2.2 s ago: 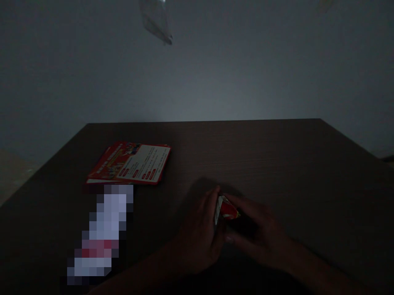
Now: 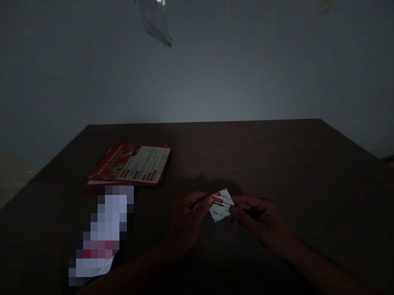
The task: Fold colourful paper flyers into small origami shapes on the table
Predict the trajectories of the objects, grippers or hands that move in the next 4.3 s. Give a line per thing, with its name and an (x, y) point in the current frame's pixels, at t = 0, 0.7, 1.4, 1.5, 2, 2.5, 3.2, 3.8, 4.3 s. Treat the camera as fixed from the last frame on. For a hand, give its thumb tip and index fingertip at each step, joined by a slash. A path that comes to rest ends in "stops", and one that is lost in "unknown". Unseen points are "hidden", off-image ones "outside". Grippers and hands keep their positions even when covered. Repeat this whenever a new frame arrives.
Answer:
folded red and white paper flyer: (221, 205) (224, 209) (226, 212) (226, 211) (225, 215) (227, 209) (229, 215) (230, 218) (228, 221)
left hand: (214, 198)/(218, 201) (219, 205)/(219, 204) (220, 215)/(221, 199) (230, 238)/(223, 194) (234, 245)/(226, 198) (224, 217)/(221, 204) (223, 211)/(222, 213) (226, 216)/(227, 217) (224, 218)/(226, 218)
right hand: (230, 209)/(221, 204) (232, 212)/(223, 208) (236, 211)/(226, 205) (235, 211)/(225, 205) (234, 215)/(225, 211) (237, 218)/(230, 210) (237, 213)/(230, 213) (239, 209)/(232, 216) (236, 218)/(238, 226)

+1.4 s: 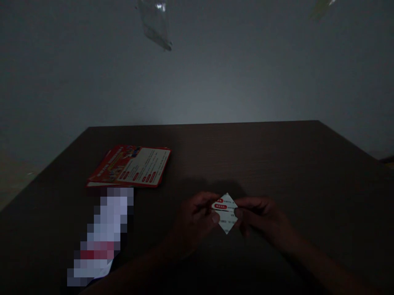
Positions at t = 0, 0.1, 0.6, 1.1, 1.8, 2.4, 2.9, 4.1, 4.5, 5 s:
folded red and white paper flyer: (226, 213) (226, 212) (224, 216) (227, 210) (229, 216) (230, 219) (227, 222) (225, 230) stops
left hand: (220, 216)/(220, 201) (230, 240)/(222, 195) (234, 247)/(226, 199) (224, 218)/(221, 205) (222, 212)/(222, 214) (225, 217)/(226, 218) (224, 219)/(226, 220) (226, 218)/(223, 225) (227, 217)/(222, 225) (227, 219)/(223, 231)
right hand: (235, 213)/(225, 206) (235, 212)/(225, 206) (234, 216)/(225, 212) (237, 219)/(230, 211) (237, 214)/(230, 214) (239, 210)/(232, 218) (236, 219)/(238, 228) (234, 230)/(257, 244) (232, 230)/(251, 244) (231, 233)/(248, 247)

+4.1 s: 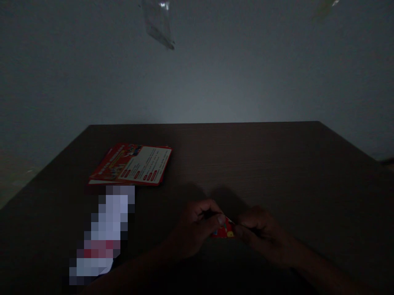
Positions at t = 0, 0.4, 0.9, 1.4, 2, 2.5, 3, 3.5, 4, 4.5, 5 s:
folded red and white paper flyer: (225, 229) (224, 230) (225, 230) (232, 230) (229, 218) (231, 231) (227, 243) (229, 225) (226, 220) (223, 213) (220, 209)
left hand: (226, 218)/(223, 225) (227, 217)/(222, 225) (227, 219)/(223, 231) (223, 220)/(229, 218) (228, 225)/(227, 230) (229, 227)/(225, 237) (225, 224)/(220, 237) (226, 215)/(220, 236) (224, 213)/(223, 229) (224, 210)/(223, 231) (211, 203)/(219, 226)
right hand: (234, 230)/(256, 244) (232, 230)/(250, 244) (231, 233)/(247, 247) (238, 229)/(242, 246) (236, 223)/(233, 226) (232, 222)/(231, 227) (228, 229)/(230, 236) (229, 220)/(232, 231) (227, 221)/(224, 224) (226, 230)/(222, 210) (232, 217)/(221, 209)

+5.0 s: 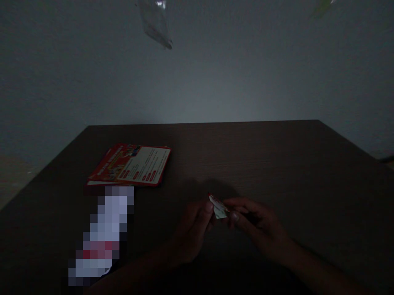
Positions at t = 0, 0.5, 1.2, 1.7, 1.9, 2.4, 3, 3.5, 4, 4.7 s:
folded red and white paper flyer: (220, 208) (225, 208) (228, 233) (227, 234) (227, 236) (230, 225) (223, 203) (218, 199) (217, 198) (218, 203)
left hand: (210, 202)/(218, 225) (217, 209)/(224, 214) (225, 217)/(223, 232) (224, 212)/(224, 222) (222, 212)/(222, 222) (213, 203)/(214, 212) (198, 191)/(201, 195) (190, 190)/(195, 190) (187, 189)/(192, 193) (196, 198)/(196, 200)
right hand: (231, 216)/(220, 208) (235, 205)/(232, 218) (228, 215)/(228, 226) (227, 220)/(228, 233) (228, 217)/(229, 231) (237, 207)/(236, 218) (244, 195)/(240, 198) (244, 196)/(242, 199) (245, 194)/(242, 199) (240, 198)/(242, 203)

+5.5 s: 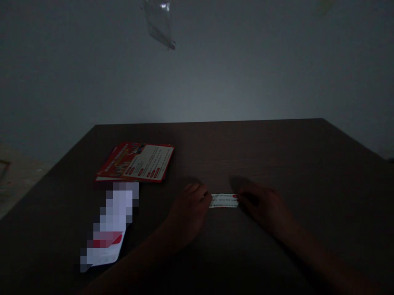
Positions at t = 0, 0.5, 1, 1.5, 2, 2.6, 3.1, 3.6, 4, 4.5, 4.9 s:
folded red and white paper flyer: (221, 201) (224, 200) (231, 210) (231, 215) (232, 217) (234, 216) (232, 217) (232, 215) (231, 214) (232, 211) (232, 209)
left hand: (205, 204)/(211, 205) (220, 211)/(221, 200) (225, 214)/(224, 218) (231, 221)/(232, 220) (231, 222)/(235, 219) (231, 220)/(236, 218) (230, 219)/(234, 221) (229, 220)/(233, 220) (229, 215)/(231, 215) (231, 215)/(229, 214) (226, 210)/(228, 212)
right hand: (241, 197)/(237, 197) (239, 207)/(232, 199) (233, 215)/(233, 217) (232, 222)/(232, 226) (232, 222)/(233, 227) (232, 220)/(233, 225) (236, 221)/(232, 221) (236, 222)/(234, 221) (240, 217)/(236, 216) (242, 213)/(237, 213) (243, 210)/(238, 211)

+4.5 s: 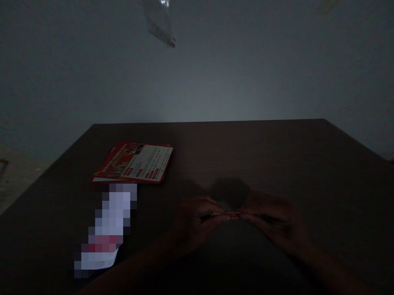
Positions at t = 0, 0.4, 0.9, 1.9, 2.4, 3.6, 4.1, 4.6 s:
folded red and white paper flyer: (232, 216) (232, 213) (232, 213) (229, 212) (230, 210) (234, 202) (232, 205) (234, 212)
left hand: (231, 220)/(230, 219) (226, 214)/(228, 216) (225, 214)/(224, 219) (226, 218)/(226, 208) (226, 221)/(228, 203) (226, 218)/(224, 201) (227, 220)/(228, 200) (229, 228)/(227, 199)
right hand: (242, 217)/(238, 218) (243, 215)/(239, 215) (240, 214)/(238, 214) (234, 219)/(232, 211) (237, 216)/(235, 202) (239, 213)/(240, 184) (241, 211)/(238, 185) (237, 211)/(229, 193)

